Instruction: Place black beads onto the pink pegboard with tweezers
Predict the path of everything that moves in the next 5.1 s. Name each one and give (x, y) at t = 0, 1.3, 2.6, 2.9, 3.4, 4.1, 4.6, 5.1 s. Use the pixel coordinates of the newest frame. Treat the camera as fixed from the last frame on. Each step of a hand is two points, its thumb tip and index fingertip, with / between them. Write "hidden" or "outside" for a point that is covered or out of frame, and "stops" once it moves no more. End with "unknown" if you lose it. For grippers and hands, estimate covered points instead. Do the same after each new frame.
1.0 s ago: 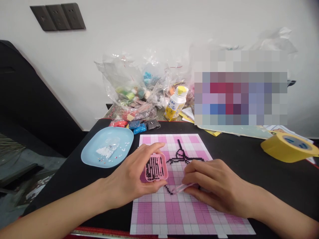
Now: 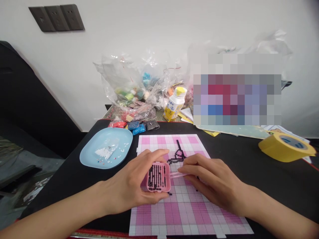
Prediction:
small pink bead tray: (158, 177) (154, 169) (154, 170) (154, 170) (154, 170) (157, 176) (158, 179) (156, 172)
pink tweezers: (178, 174) (184, 177) (183, 190) (182, 191) (182, 192) (181, 178) (178, 178) (183, 183)
left hand: (165, 196)/(170, 152) (159, 178)/(167, 148) (161, 179)/(165, 146) (162, 178)/(165, 145) (161, 180)/(165, 145) (163, 189)/(170, 151) (164, 196)/(172, 153) (162, 186)/(166, 147)
right hand: (191, 176)/(181, 173) (193, 176)/(188, 175) (189, 191)/(186, 189) (187, 191)/(183, 190) (189, 193)/(183, 190) (192, 179)/(184, 176) (188, 179)/(179, 176) (192, 183)/(187, 181)

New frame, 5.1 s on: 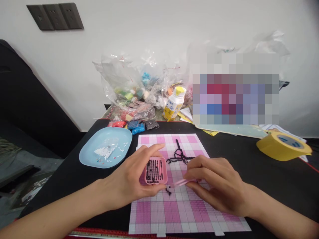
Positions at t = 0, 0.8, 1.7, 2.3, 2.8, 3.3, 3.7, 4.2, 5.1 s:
small pink bead tray: (156, 171) (155, 168) (154, 168) (154, 169) (154, 169) (154, 169) (157, 175) (158, 179) (153, 165)
pink tweezers: (182, 182) (182, 191) (181, 191) (181, 191) (181, 190) (186, 175) (179, 170) (177, 168) (183, 187)
left hand: (162, 184)/(166, 146) (160, 178)/(164, 144) (160, 179)/(164, 143) (161, 181)/(163, 143) (162, 181)/(164, 143) (161, 181)/(164, 144) (164, 194)/(169, 150) (164, 198)/(171, 152) (159, 175)/(159, 138)
right hand: (191, 181)/(186, 179) (186, 193)/(184, 190) (186, 192)/(182, 188) (185, 192)/(182, 189) (186, 192)/(182, 188) (193, 174)/(187, 172) (189, 171)/(180, 166) (188, 169)/(178, 165) (190, 184)/(186, 183)

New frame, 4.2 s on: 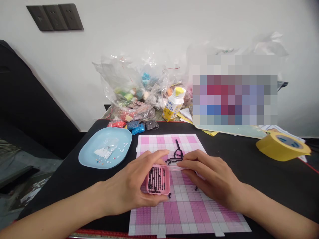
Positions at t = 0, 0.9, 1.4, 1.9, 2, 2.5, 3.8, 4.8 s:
small pink bead tray: (158, 180) (152, 165) (153, 166) (153, 167) (153, 167) (155, 170) (157, 177) (155, 171)
pink tweezers: (177, 169) (183, 188) (183, 192) (182, 193) (181, 193) (183, 177) (177, 168) (181, 175)
left hand: (164, 199)/(171, 152) (159, 175)/(159, 138) (158, 177)/(159, 140) (159, 177)/(159, 140) (159, 178)/(159, 140) (162, 185)/(163, 143) (166, 200)/(170, 149) (161, 186)/(164, 143)
right hand: (188, 170)/(178, 165) (190, 185)/(186, 184) (186, 194)/(185, 192) (186, 194)/(182, 191) (186, 193)/(183, 190) (191, 178)/(185, 174) (190, 170)/(179, 166) (194, 173)/(186, 172)

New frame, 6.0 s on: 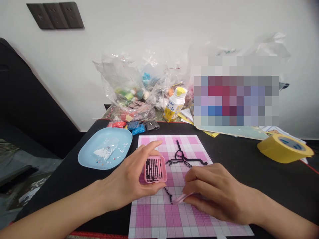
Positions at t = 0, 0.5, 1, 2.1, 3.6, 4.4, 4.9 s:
small pink bead tray: (155, 169) (155, 170) (155, 170) (156, 170) (159, 179) (156, 172) (156, 171)
pink tweezers: (183, 197) (182, 197) (182, 197) (182, 197) (177, 172) (180, 172) (182, 181)
left hand: (161, 182)/(164, 142) (161, 184)/(164, 142) (161, 183)/(164, 143) (161, 184)/(164, 143) (168, 206)/(172, 152) (163, 187)/(165, 145) (163, 184)/(166, 144)
right hand: (189, 198)/(186, 196) (189, 199)/(184, 196) (188, 197)/(183, 194) (191, 197)/(184, 195) (190, 173)/(177, 168) (194, 172)/(183, 168) (192, 179)/(185, 177)

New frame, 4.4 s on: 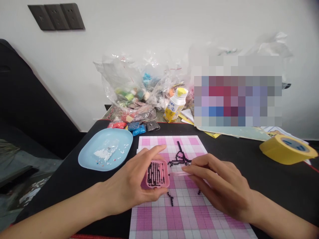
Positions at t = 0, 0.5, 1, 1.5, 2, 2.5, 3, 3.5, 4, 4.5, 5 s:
pink tweezers: (181, 173) (183, 183) (183, 182) (187, 177) (185, 179) (185, 177) (185, 184) (184, 191) (184, 195) stops
left hand: (164, 189)/(166, 147) (164, 186)/(167, 146) (164, 189)/(166, 146) (167, 199)/(174, 154) (167, 198)/(172, 151) (165, 189)/(167, 146) (163, 181)/(164, 143) (163, 182)/(164, 144) (162, 182)/(165, 144) (162, 183)/(165, 144) (163, 187)/(167, 146)
right hand: (195, 173)/(184, 169) (193, 181)/(187, 179) (193, 180)/(187, 179) (197, 175)/(191, 174) (195, 176)/(189, 175) (194, 176)/(189, 174) (191, 183)/(185, 182) (191, 190)/(185, 191) (191, 194)/(185, 194) (192, 195)/(184, 196) (192, 197)/(184, 197)

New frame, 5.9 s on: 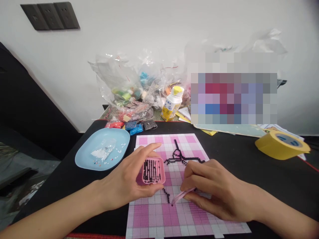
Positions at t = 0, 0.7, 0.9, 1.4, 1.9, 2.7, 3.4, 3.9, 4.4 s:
small pink bead tray: (153, 171) (153, 171) (154, 174) (157, 185) (155, 181) (158, 183) (155, 176) (154, 178) (157, 184)
pink tweezers: (181, 195) (182, 189) (182, 181) (182, 181) (182, 179) (182, 176) (182, 173) (181, 177) (181, 179)
left hand: (159, 184)/(162, 145) (159, 185)/(162, 145) (161, 190)/(164, 147) (166, 213)/(175, 164) (163, 198)/(174, 160) (168, 211)/(176, 164) (163, 193)/(168, 156) (163, 193)/(172, 161) (167, 206)/(175, 167)
right hand: (189, 193)/(182, 194) (189, 188)/(183, 189) (189, 181)/(183, 180) (188, 180)/(184, 179) (188, 178)/(184, 177) (188, 173)/(184, 173) (188, 171)/(184, 171) (185, 177)/(183, 175) (187, 176)/(183, 176)

